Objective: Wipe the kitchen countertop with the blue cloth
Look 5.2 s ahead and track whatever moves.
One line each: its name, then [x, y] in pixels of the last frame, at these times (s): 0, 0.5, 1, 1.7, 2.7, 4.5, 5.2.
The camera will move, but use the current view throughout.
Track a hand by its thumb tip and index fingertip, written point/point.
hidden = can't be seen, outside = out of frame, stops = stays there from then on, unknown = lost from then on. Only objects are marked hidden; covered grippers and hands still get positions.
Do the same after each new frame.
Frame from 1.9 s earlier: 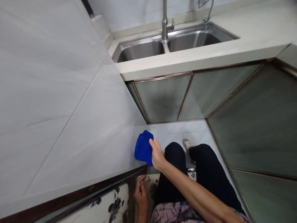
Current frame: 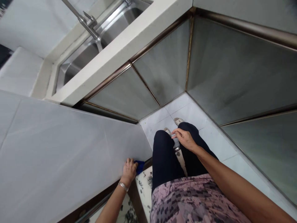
blue cloth: [139, 167] [132, 147] [138, 169] [133, 166] [150, 162] hidden [95, 120]
left hand: [134, 169]/[138, 166] [128, 148]/[130, 147] [134, 171]/[137, 171] [128, 165]/[132, 164] [147, 163]/[150, 162] unknown
right hand: [176, 132]/[172, 134] [175, 137]/[171, 136] [174, 138]/[171, 137] [186, 131]/[182, 132] [185, 131]/[182, 130] [180, 128]/[177, 129] [181, 128]/[178, 129]

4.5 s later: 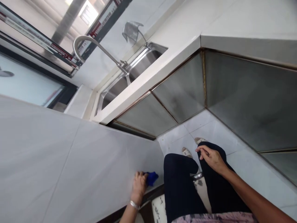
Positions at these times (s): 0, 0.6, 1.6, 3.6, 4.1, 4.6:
blue cloth: hidden [122, 135] [150, 170] [115, 167] [142, 183] [112, 140]
right hand: [200, 150]/[197, 151] [202, 150]/[199, 151] [197, 154]/[195, 154] [199, 160]/[197, 158] stops

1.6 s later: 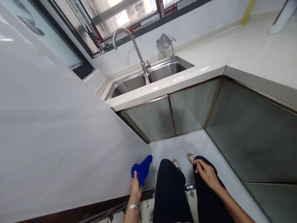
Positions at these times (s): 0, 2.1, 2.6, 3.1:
blue cloth: [142, 170] [114, 154] [133, 180] [118, 127]
left hand: [137, 171]/[141, 170] [114, 156]/[114, 150] [133, 179]/[131, 173] [116, 126]/[114, 120]
right hand: [195, 164]/[193, 164] [194, 170]/[192, 169] stops

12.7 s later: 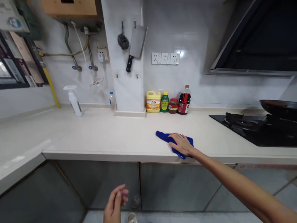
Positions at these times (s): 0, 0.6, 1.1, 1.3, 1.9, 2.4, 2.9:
blue cloth: [177, 143] [172, 134] [165, 124] [164, 122] [166, 131] [188, 130] [181, 128]
left hand: [121, 193]/[122, 189] [129, 137]/[128, 138] [128, 139]/[128, 141] stops
right hand: [169, 143]/[167, 137] [166, 134]/[163, 130] [158, 123]/[159, 121] [156, 121]/[158, 120] [161, 133]/[158, 127] [182, 130]/[179, 126] [172, 127]/[173, 123]

